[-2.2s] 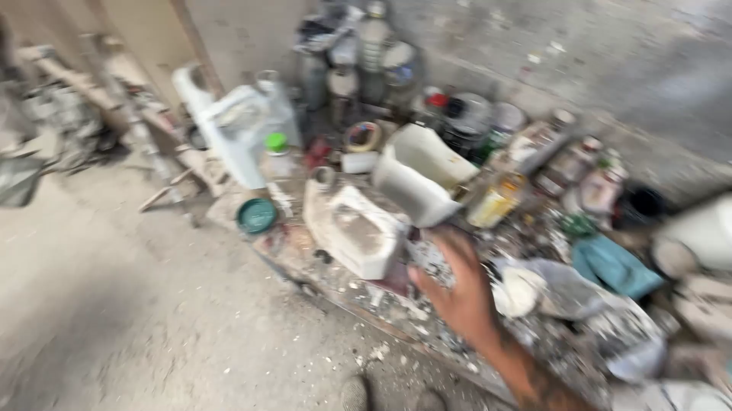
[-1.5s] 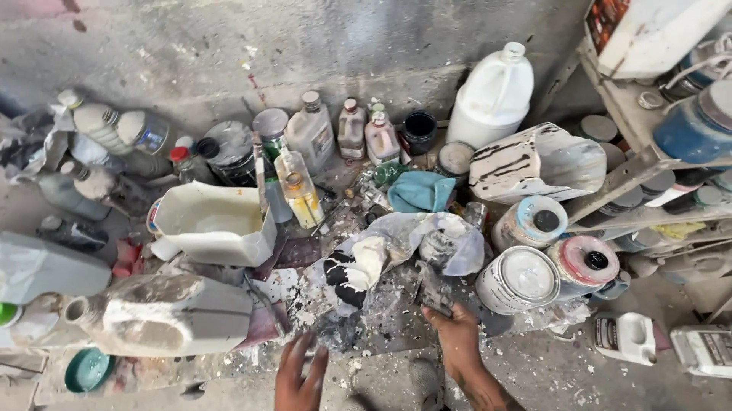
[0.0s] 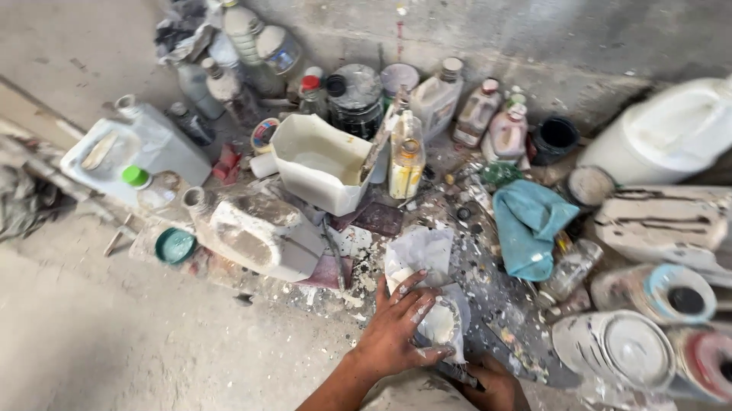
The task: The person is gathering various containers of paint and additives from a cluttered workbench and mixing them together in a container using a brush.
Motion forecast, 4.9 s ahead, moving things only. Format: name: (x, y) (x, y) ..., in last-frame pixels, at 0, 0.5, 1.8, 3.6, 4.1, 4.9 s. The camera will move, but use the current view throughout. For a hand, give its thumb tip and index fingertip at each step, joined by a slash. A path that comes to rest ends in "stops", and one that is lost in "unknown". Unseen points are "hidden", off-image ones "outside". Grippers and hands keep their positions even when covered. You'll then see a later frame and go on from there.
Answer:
paint-caked white straining cloth: (428, 288) (429, 259) (432, 250) hidden (433, 247) (423, 273)
small grey jug cap: (194, 198) (194, 198) (190, 200) (371, 244) stops
left hand: (451, 352)/(436, 298) (423, 328)/(431, 280) (397, 264)/(388, 264) unknown
right hand: (453, 383)/(460, 369) (526, 264)/(511, 245) (202, 218)/(193, 196) (188, 198)/(190, 195) (238, 140)/(204, 117) (277, 204)/(253, 177)

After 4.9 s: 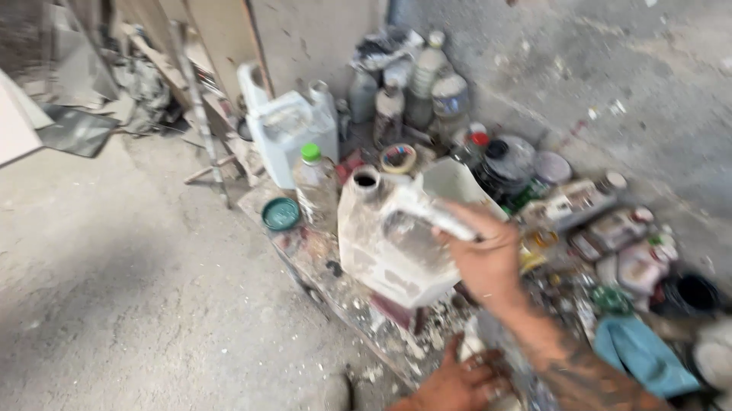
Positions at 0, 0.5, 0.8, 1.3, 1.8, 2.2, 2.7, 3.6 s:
paint-stained white jug: (403, 240) outside outside outside outside outside outside outside
paint-caked white straining cloth: (492, 354) (500, 371) (510, 373) (514, 378) (507, 376) stops
spray gun with metal cup: hidden (503, 410) outside outside outside stops
left hand: (495, 409)/(512, 387) outside/(509, 379) outside/(517, 392) outside/(524, 392) outside/(518, 403) outside/(519, 401) outside/(512, 405) outside/(510, 403)

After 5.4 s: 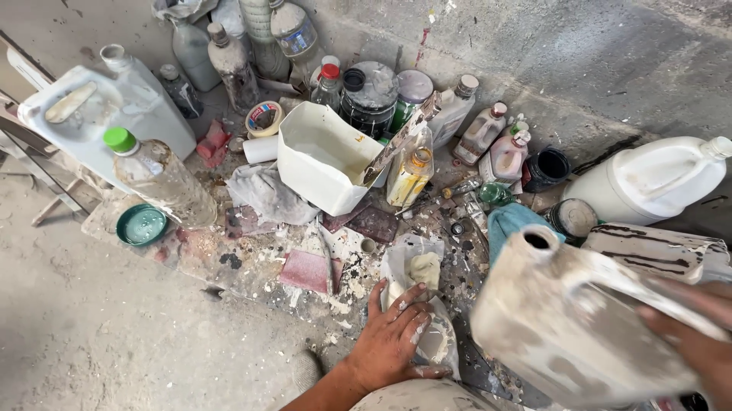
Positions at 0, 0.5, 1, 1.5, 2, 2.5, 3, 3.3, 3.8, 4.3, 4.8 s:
paint-stained white jug: (583, 320) (493, 252) stops
left hand: (449, 377)/(429, 316) (456, 375)/(434, 312) (458, 366)/(435, 316) (458, 370)/(437, 311) (436, 370)/(431, 294) (390, 275)/(394, 262) (403, 365)/(388, 351) (376, 357)/(381, 359) (404, 363)/(385, 357) (395, 353)/(391, 353) (400, 356)/(401, 353)
right hand: (629, 300)/(634, 275) (529, 273)/(550, 247) (455, 358)/(454, 369) (462, 347)/(461, 358) (456, 345)/(459, 361) (458, 352)/(461, 367) (460, 338)/(459, 340) (457, 330)/(456, 335) (450, 321)/(451, 330) (428, 313)/(454, 329) (430, 310)/(458, 319)

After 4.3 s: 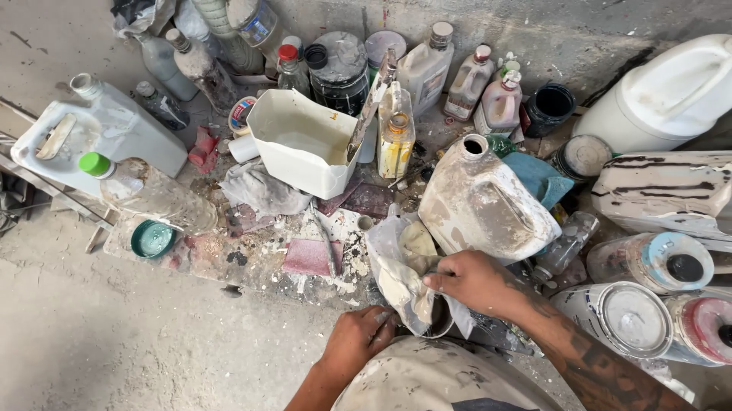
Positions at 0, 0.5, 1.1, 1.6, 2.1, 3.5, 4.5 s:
paint-caked white straining cloth: (409, 268) (407, 268) (411, 274) (412, 275) (417, 277) (417, 273) (435, 159)
left hand: (395, 323)/(392, 324) (401, 326)/(401, 323) (396, 323)/(395, 317) (399, 315)/(396, 303) (368, 284)/(359, 276) (391, 259)/(398, 259) (409, 173)/(410, 170)
right hand: (424, 280)/(450, 292) (428, 277)/(458, 282) (445, 290)/(447, 286) (449, 297)/(446, 286) (454, 294)/(451, 285) (460, 299)/(454, 291) (515, 112)/(515, 104)

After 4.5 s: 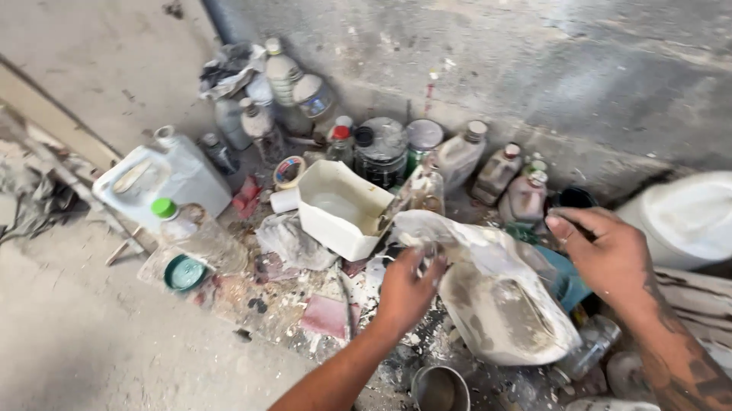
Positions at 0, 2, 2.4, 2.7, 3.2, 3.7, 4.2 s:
paint-covered stirring stick: (406, 194) (577, 221) (543, 327) outside outside outside outside
left hand: (440, 258)/(441, 253) outside/(420, 361) outside/(415, 365) stops
right hand: (545, 219)/(545, 210) outside/(706, 231) unknown

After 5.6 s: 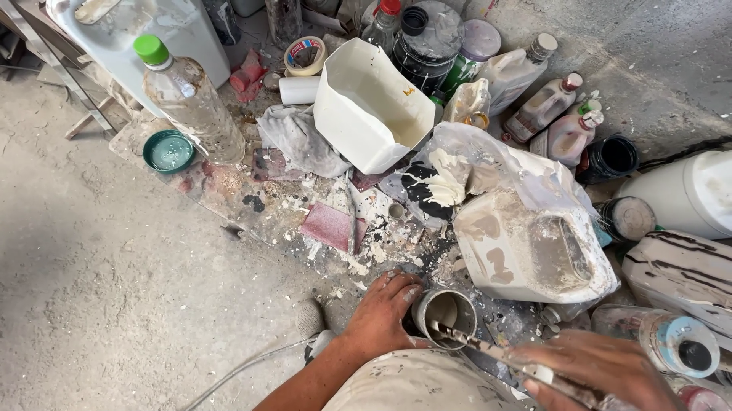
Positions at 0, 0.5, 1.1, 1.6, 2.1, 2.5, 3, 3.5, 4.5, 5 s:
paint-covered stirring stick: (528, 369) (529, 368) (527, 357) (528, 360) (530, 367) (530, 360) (541, 349) (547, 348) (555, 354) hidden
left hand: (431, 349)/(424, 288) (433, 350)/(423, 288) (430, 348)/(423, 288) (430, 348)/(423, 289) (432, 349)/(423, 289) (430, 350)/(423, 290) (436, 345)/(408, 303) (436, 346)/(401, 321) stops
right hand: (528, 383)/(511, 347) (524, 380)/(504, 347) (525, 374)/(504, 342) (526, 373)/(502, 336) (525, 376)/(504, 342) (524, 374)/(499, 339) (536, 372)/(520, 328) (541, 369)/(522, 328) (583, 368)/(563, 328) unknown

